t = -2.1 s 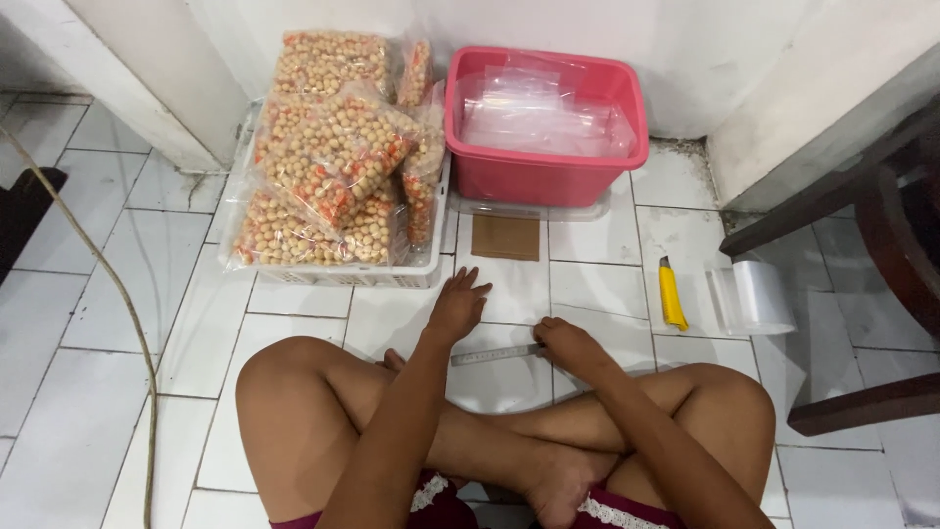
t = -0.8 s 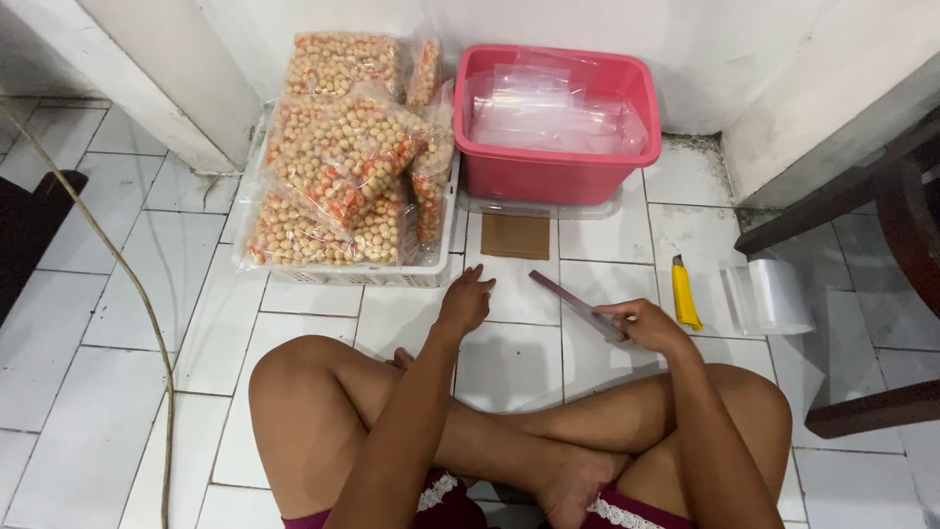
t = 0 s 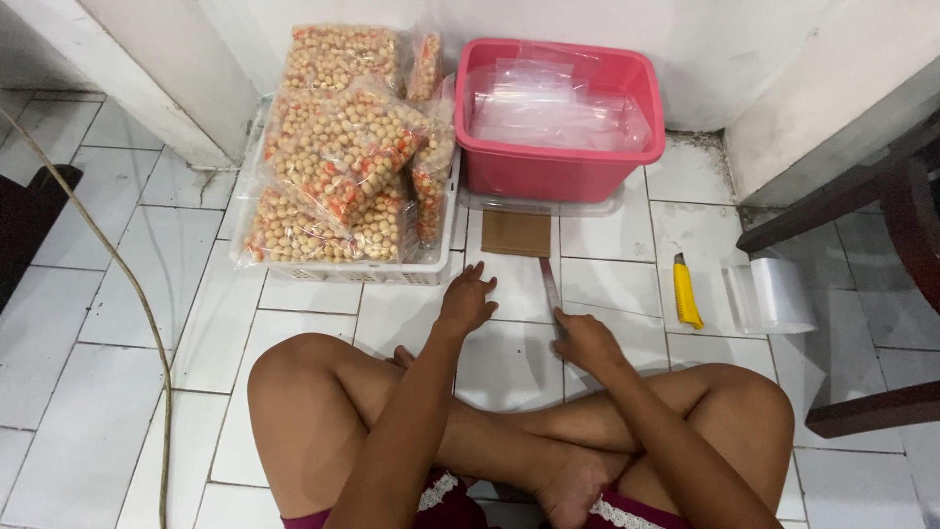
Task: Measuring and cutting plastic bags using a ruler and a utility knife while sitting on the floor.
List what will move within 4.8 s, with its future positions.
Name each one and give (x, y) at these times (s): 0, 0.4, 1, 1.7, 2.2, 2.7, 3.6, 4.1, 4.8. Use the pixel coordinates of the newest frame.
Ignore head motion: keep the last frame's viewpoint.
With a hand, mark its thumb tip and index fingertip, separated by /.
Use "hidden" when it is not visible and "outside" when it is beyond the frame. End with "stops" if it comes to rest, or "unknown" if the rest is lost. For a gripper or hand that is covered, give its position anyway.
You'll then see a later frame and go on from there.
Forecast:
yellow utility knife: (684, 292) (684, 292) (684, 292) (684, 292) (684, 292) (684, 292) (684, 292) (684, 292) (618, 258)
left hand: (493, 305)/(495, 281) (495, 309)/(493, 280) (494, 307)/(494, 283) (493, 307)/(492, 283) (494, 307)/(492, 283) (492, 308)/(492, 284) (544, 324)/(543, 283) (541, 328)/(545, 284) (550, 326)/(543, 296)
right hand: (557, 346)/(557, 312) (540, 335)/(549, 305) (546, 334)/(547, 301) (545, 334)/(545, 300) (546, 335)/(546, 301) (545, 336)/(546, 301) (544, 334)/(545, 302) (598, 291)/(606, 284) (619, 273)/(624, 252)

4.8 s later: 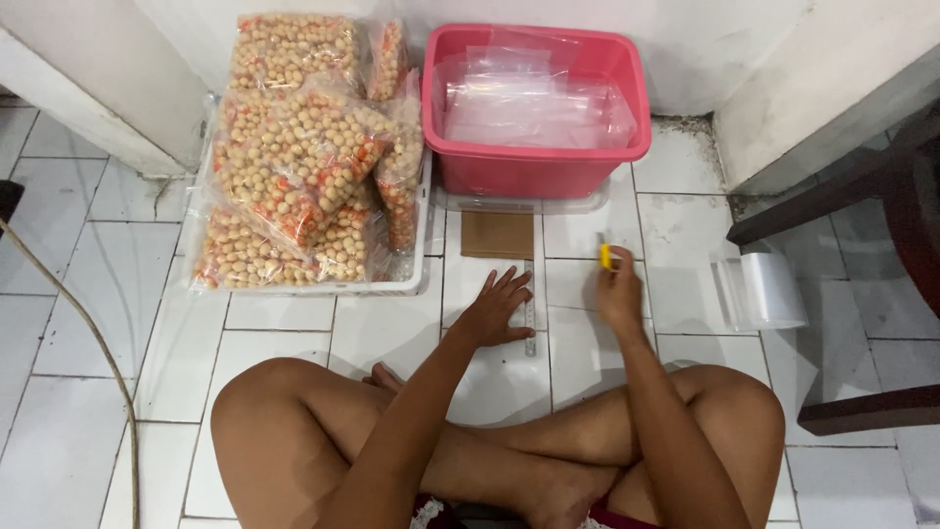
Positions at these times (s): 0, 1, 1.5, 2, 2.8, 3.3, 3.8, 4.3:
yellow utility knife: (605, 260) (545, 287) (545, 289) (548, 296) (555, 301) (553, 316) (563, 340) (547, 286)
right hand: (606, 274)/(611, 251) (547, 284)/(547, 272) (546, 283)/(547, 269) (548, 290)/(548, 278) (556, 295)/(557, 285) (550, 310)/(551, 296) (559, 329)/(558, 318) (547, 278)/(547, 268)

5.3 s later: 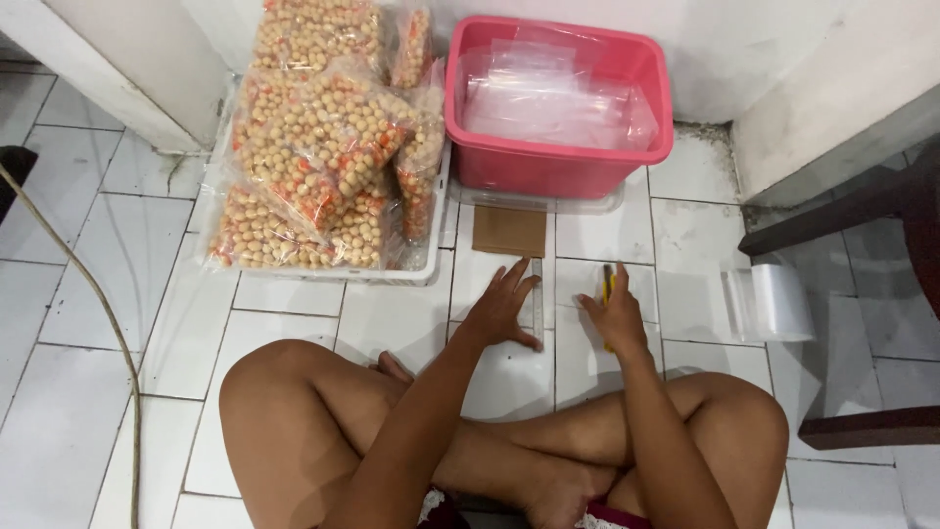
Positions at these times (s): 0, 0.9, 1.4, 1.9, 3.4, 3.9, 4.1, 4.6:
metal ruler: (538, 304) (528, 304) (502, 300) (506, 306) stops
yellow utility knife: (608, 301) (629, 298) (614, 289) (608, 296) stops
small clear plastic bag: (496, 288) (490, 285) (489, 280) (519, 278) (518, 272) (523, 271) stops
left hand: (545, 349)/(539, 279) (511, 300)/(519, 278) (494, 276)/(501, 261) (507, 271)/(509, 265) (497, 270)/(508, 261) (494, 271)/(497, 265) stops
right hand: (580, 297)/(619, 267) (590, 307)/(650, 263) (600, 299)/(627, 266) (531, 321)/(544, 262) (535, 279)/(544, 276) (547, 274)/(555, 275) stops

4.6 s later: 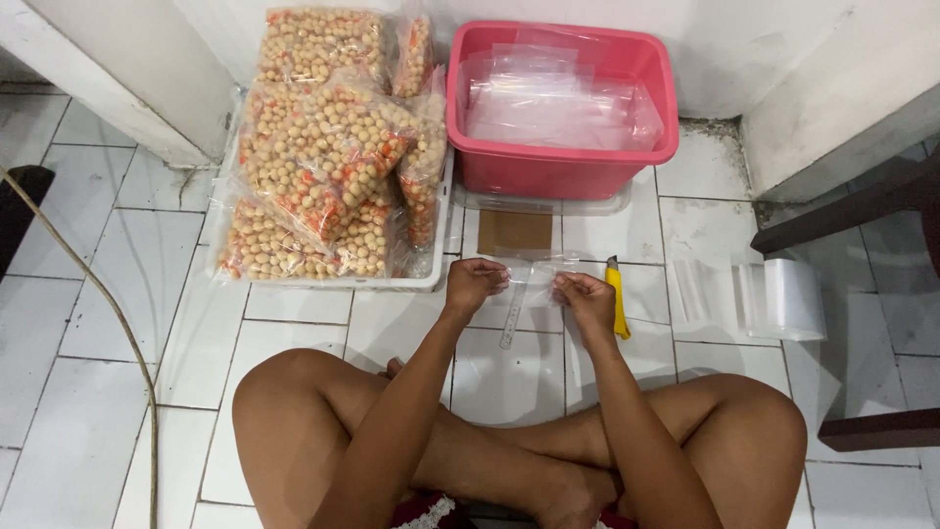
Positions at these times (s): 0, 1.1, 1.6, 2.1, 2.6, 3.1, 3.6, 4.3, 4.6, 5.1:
small clear plastic bag: (533, 279) (535, 277) (531, 273) (529, 279) (541, 278) (539, 274) (540, 278) (527, 259) (546, 265) (531, 259)
left hand: (505, 275)/(504, 271) (504, 270)/(509, 265) (503, 273)/(504, 265) (498, 270)/(499, 265) (518, 288)/(520, 265) (524, 284)/(520, 273) (520, 275)/(516, 272) (503, 256)/(501, 255) (524, 263)/(523, 262) (515, 257)/(511, 258)
right hand: (558, 277)/(557, 276) (566, 268)/(561, 264) (559, 274)/(549, 273) (574, 269)/(552, 273) (566, 272)/(572, 256) (560, 270)/(565, 259) (555, 281)/(568, 262) (561, 274)/(573, 253) (534, 284)/(538, 285) (571, 266)/(572, 265)

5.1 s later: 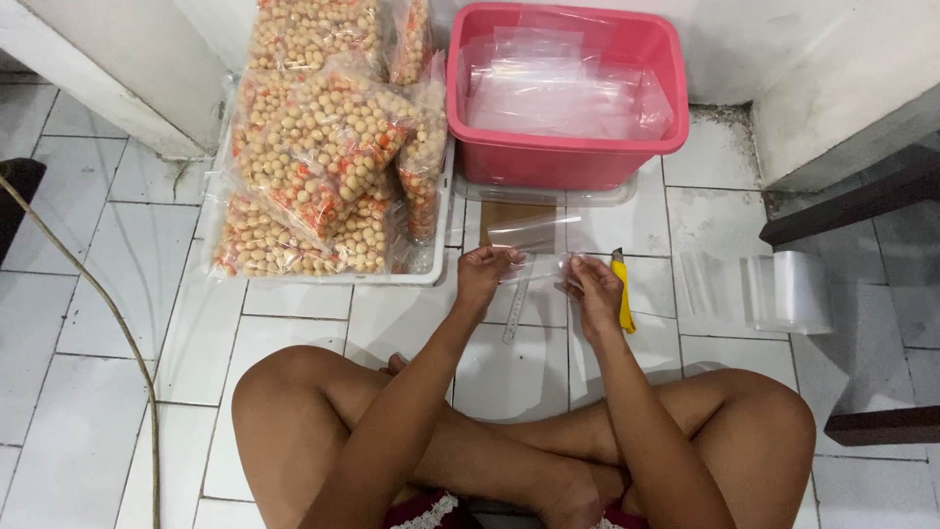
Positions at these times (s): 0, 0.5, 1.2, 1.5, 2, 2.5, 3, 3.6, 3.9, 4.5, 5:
yellow utility knife: (623, 291) (623, 291) (623, 291) (623, 291) (623, 291) (623, 291) (623, 291) (623, 291) (623, 291) (623, 291) (603, 277)
small clear plastic bag: (533, 253) (536, 270) (525, 288) (528, 273) (534, 265) (531, 262) (562, 262) (615, 96) (578, 64) (568, 87) hidden
left hand: (517, 251)/(513, 252) (523, 259)/(520, 252) (516, 274)/(521, 271) (497, 245)/(499, 241) (529, 265)/(521, 255) (510, 258)/(512, 254) (526, 323)/(495, 256) (530, 327)/(497, 251) (529, 329)/(494, 251) (526, 308)/(497, 253) (518, 301)/(495, 254)
right hand: (575, 260)/(576, 259) (555, 270)/(558, 266) (538, 290)/(538, 288) (575, 267)/(573, 268) (551, 272)/(556, 268) (568, 267)/(573, 261) (598, 259)/(605, 254) (657, 91)/(678, 76) (620, 44)/(634, 27) (613, 293)/(613, 253) (570, 300)/(580, 267)

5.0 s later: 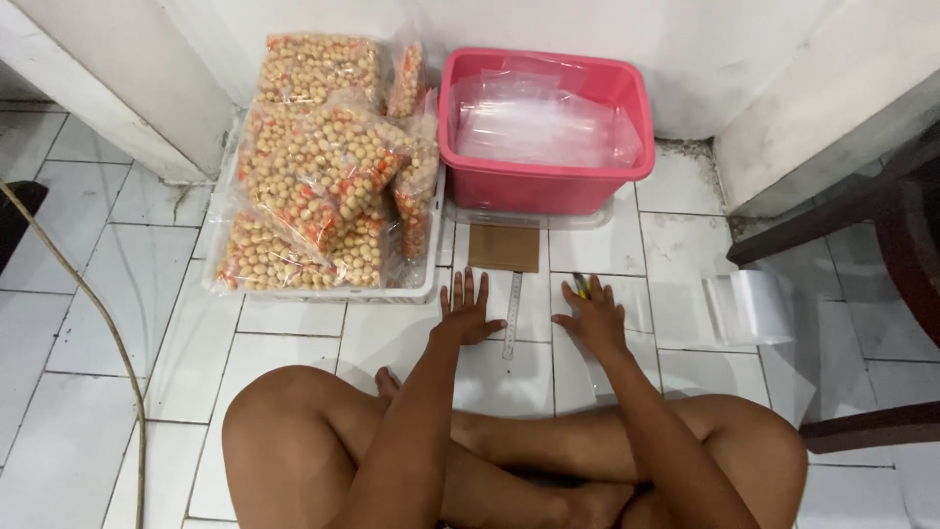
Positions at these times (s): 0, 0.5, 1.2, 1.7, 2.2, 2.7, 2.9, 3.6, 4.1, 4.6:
yellow utility knife: (583, 294) (589, 316) (587, 313) (588, 315) (583, 303) (570, 297) (573, 297) (564, 295) (579, 292) (703, 292)
right hand: (553, 318)/(562, 287) (582, 318)/(609, 277) (584, 377)/(587, 364) (592, 368)/(594, 340) (574, 342)/(584, 301) (563, 329)/(558, 299) (560, 334)/(562, 292) (545, 314)/(565, 279) (580, 312)/(584, 295) (706, 310)/(716, 300)

